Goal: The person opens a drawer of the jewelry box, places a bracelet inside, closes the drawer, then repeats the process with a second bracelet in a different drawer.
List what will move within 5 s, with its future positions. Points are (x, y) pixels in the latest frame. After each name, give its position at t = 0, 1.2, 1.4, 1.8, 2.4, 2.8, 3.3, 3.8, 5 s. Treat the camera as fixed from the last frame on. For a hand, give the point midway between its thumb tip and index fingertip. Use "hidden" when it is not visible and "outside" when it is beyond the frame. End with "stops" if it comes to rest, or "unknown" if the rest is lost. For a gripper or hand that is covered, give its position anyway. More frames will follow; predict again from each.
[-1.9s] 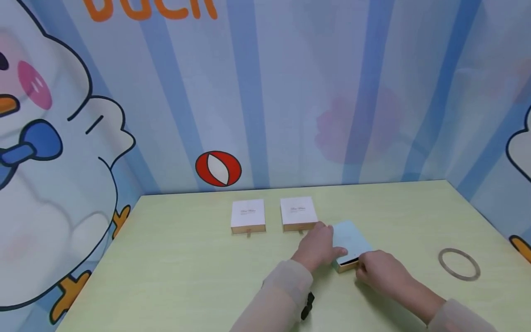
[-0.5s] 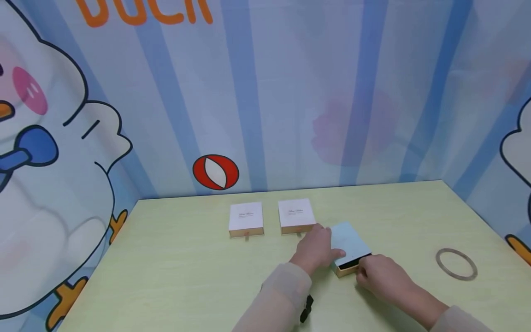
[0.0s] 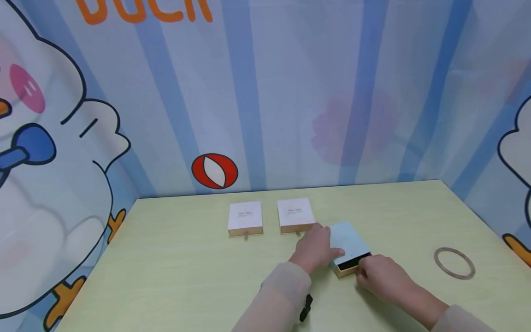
drawer of the light blue jewelry box: (351, 266) (354, 267) (355, 268) (355, 268) (356, 270) (357, 271) (359, 272) stops
right hand: (354, 269) (357, 274) (359, 275) (359, 277) (360, 280) (361, 282) (364, 285) (366, 287) (368, 290)

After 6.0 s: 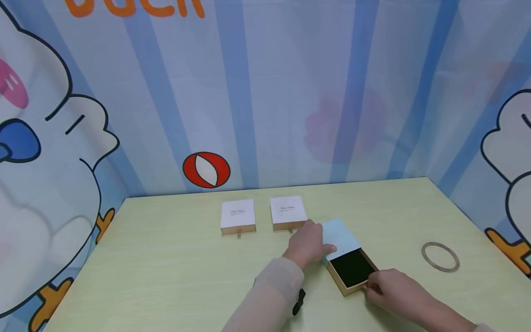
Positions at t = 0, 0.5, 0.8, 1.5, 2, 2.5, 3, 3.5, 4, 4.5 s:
right hand: (360, 285) (359, 283) (362, 280) (368, 273) (372, 267) (378, 260) (388, 255) (399, 253) (407, 253) (413, 250)

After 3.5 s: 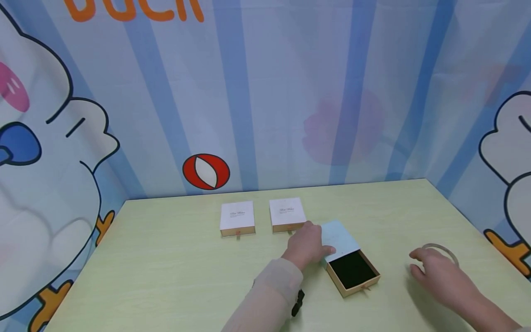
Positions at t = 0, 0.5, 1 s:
right hand: (398, 254) (406, 254) (412, 251)

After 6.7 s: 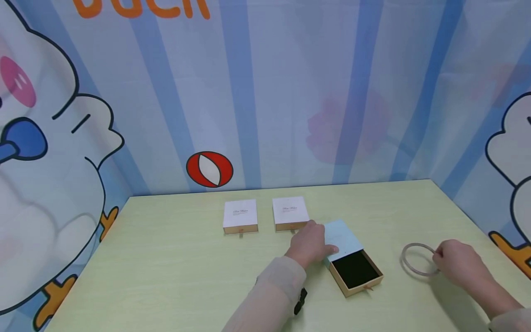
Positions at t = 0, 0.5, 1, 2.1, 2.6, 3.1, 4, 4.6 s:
pale bangle bracelet: hidden hidden (413, 260) (404, 262) (399, 264) (394, 265) (390, 267) (387, 267)

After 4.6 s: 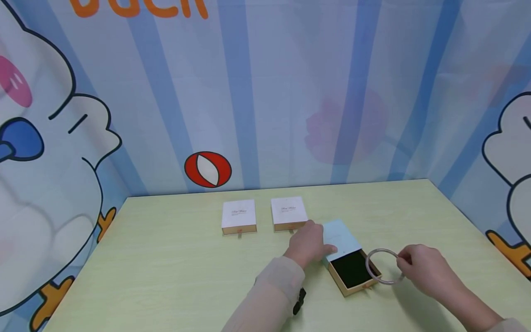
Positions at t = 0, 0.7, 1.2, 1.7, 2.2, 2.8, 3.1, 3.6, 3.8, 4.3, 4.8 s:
pale bangle bracelet: (385, 267) (378, 266) (372, 267) (367, 268) (364, 268) (357, 268) (354, 268) stops
right hand: (387, 254) (380, 255) (375, 257) (370, 259) (367, 258) (362, 257) (359, 256) (356, 256) (356, 257) (355, 259) (354, 252)

